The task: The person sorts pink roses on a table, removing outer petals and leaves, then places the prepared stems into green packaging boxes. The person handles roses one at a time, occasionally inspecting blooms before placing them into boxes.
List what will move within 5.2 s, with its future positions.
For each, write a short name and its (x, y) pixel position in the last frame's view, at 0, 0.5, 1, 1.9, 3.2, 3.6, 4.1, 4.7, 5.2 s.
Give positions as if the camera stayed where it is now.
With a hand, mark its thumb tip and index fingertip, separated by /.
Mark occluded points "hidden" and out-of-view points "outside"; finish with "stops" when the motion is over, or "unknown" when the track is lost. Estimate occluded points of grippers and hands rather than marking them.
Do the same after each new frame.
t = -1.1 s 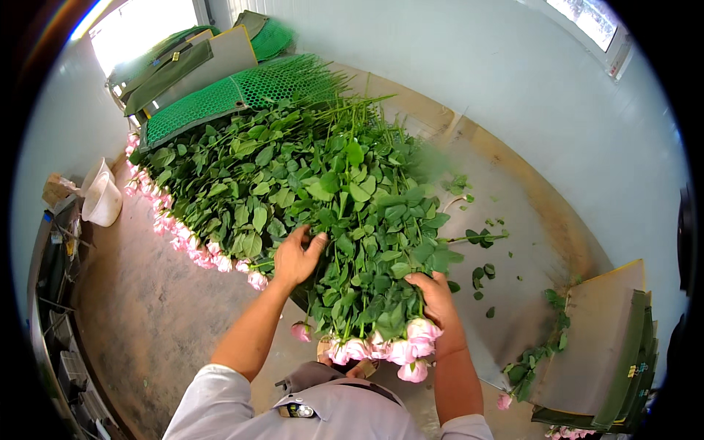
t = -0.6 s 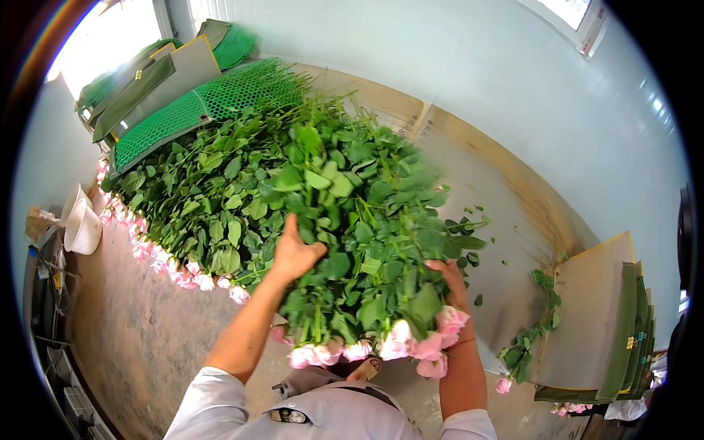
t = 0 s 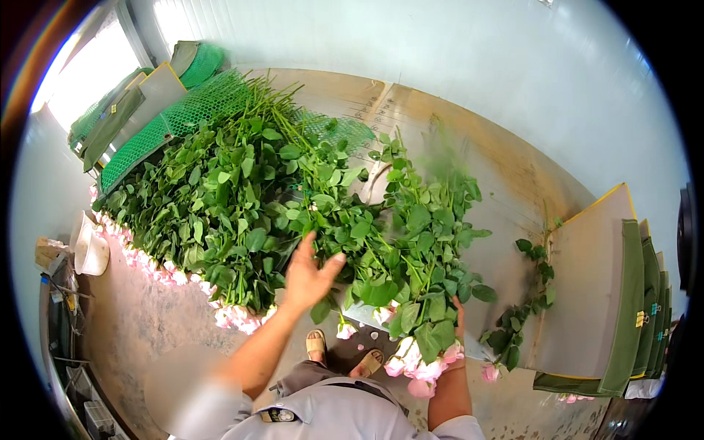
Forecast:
large bunch of pink roses: (424, 258) (450, 274) (470, 270) (462, 258) stops
small bunch of pink roses: (339, 225) (357, 228) (271, 260) (228, 240) (369, 235) (488, 266) (494, 283) (421, 267) (433, 274)
leafy pale pink rose: hidden hidden (376, 246) (353, 230) hidden hidden hidden hidden hidden
leafy pink rose stem: hidden hidden hidden hidden hidden (317, 241) (348, 232) (383, 282) (377, 284)
left hand: (336, 255)/(308, 234) (369, 234)/(355, 224) (270, 259)/(265, 240) (210, 249)/(214, 222) (375, 241)/(344, 216) (300, 264)/(281, 241) (350, 243)/(341, 242) (386, 267)/(393, 269) (380, 281)/(386, 281)
right hand: (453, 297)/(435, 288) (474, 309)/(459, 293) (490, 312)/(479, 299) (375, 258)/(384, 244) (388, 270)/(362, 253) (499, 310)/(484, 294) (472, 330)/(475, 299) (420, 287)/(420, 269) (435, 300)/(436, 291)

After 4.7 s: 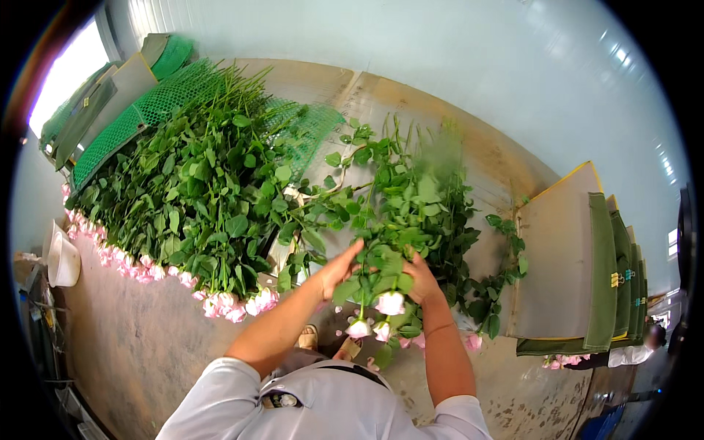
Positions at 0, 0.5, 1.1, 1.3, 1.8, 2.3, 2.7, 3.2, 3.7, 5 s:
small bunch of pink roses: (398, 242) (410, 248) (425, 260) (417, 249) hidden hidden hidden hidden hidden hidden
leafy pink rose stem: (363, 258) (356, 262) (326, 236) (349, 228) hidden hidden hidden hidden hidden hidden
pink rose with large open bloom: hidden hidden hidden hidden (310, 244) (499, 266) (516, 217) (503, 245) (462, 280) (527, 218)
pale pink rose: hidden hidden hidden hidden hidden hidden hidden (416, 264) (428, 271) (514, 201)
left hand: (364, 243)/(371, 247) (359, 259)/(364, 260) (329, 256)/(323, 240) (372, 254)/(367, 247) (329, 260)/(327, 241) (234, 244)/(226, 232) (422, 290)/(410, 278) (410, 280)/(407, 277) (427, 282)/(425, 268) outside
right hand: (398, 260)/(396, 244) (415, 271)/(414, 264) (438, 254)/(434, 251) (430, 232)/(427, 227) (442, 287)/(444, 285) (503, 260)/(494, 254) (524, 211)/(512, 201) (507, 250)/(504, 245) (466, 284)/(461, 280) (542, 208)/(524, 195)

